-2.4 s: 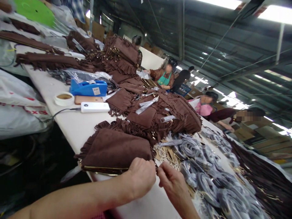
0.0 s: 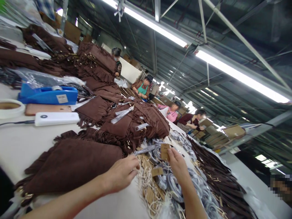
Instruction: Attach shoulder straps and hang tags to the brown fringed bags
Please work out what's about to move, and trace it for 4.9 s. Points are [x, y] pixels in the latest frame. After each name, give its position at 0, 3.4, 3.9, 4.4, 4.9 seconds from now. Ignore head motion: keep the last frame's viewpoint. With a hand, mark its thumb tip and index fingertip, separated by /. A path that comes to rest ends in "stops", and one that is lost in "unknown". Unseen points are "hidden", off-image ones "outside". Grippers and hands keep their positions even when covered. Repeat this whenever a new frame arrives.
brown fringed bag: [73, 165] [85, 173] [90, 172] [89, 166] [86, 165]
left hand: [134, 172]/[139, 174] [10, 205]/[6, 212] [9, 218]/[14, 215] [5, 210]/[14, 199] outside/[9, 201]

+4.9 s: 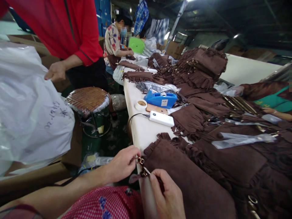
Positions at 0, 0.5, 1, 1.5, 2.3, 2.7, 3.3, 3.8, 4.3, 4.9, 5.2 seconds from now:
brown fringed bag: [187, 179] [191, 177] [188, 174] [188, 173] [188, 176] [189, 175] [189, 174] [194, 177] stops
cardboard hang tag with string: hidden [149, 193] [149, 192] [150, 192] [151, 192] [150, 193] [151, 192] [146, 149] [152, 147] [148, 152] [160, 174]
left hand: [133, 161]/[140, 162] [136, 163]/[141, 163] [136, 161]/[142, 162] [138, 156]/[142, 159] [135, 157]/[143, 160] [136, 158]/[141, 157] [139, 154]/[140, 155] [147, 141]/[149, 145] [149, 155]/[149, 154] [146, 150]/[145, 153] [147, 149]/[145, 154]
right hand: [152, 175]/[150, 182] [151, 163]/[149, 169] [149, 161]/[148, 167] [149, 160]/[148, 167] [149, 159]/[147, 168] [146, 159]/[145, 167] [152, 166]/[149, 164] [151, 152]/[145, 152] [152, 150]/[149, 158] [152, 150]/[150, 158] [153, 151]/[152, 154]

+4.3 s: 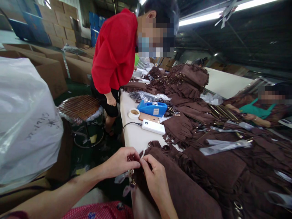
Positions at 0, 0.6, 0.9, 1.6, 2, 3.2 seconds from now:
brown fringed bag: [180, 186] [180, 186] [180, 186] [180, 186] [182, 186] [183, 128]
cardboard hang tag with string: [142, 156] [139, 161] [150, 184] [138, 160] [119, 131] hidden
left hand: [139, 164]/[139, 163] [137, 160]/[135, 162] [137, 158]/[136, 163] [138, 169]/[143, 157] [119, 127]/[118, 127] [113, 139]/[114, 136]
right hand: [142, 159]/[140, 167] [142, 160]/[141, 168] [143, 160]/[142, 163] [142, 164]/[137, 170] [151, 161]/[146, 163] [204, 120]/[205, 119]

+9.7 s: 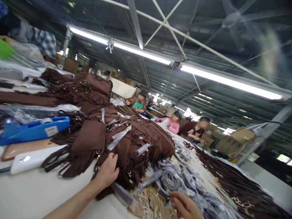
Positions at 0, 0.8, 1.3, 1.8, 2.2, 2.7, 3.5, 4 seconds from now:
left hand: [115, 167]/[118, 157] [131, 168]/[134, 155] outside outside outside outside outside [185, 200]/[188, 210]
right hand: [172, 198]/[168, 197] outside outside outside unknown

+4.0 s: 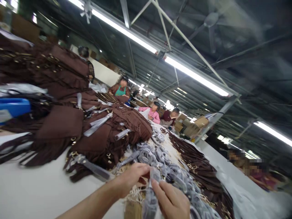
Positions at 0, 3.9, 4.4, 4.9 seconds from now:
brown fringed bag: hidden [48, 193] [41, 176] [6, 200]
coiled strap in plastic wrap: [151, 195] hidden [105, 199] [91, 204]
left hand: [152, 168]/[155, 175] [73, 161]/[87, 155] [96, 170]/[96, 170] [79, 200]/[70, 206]

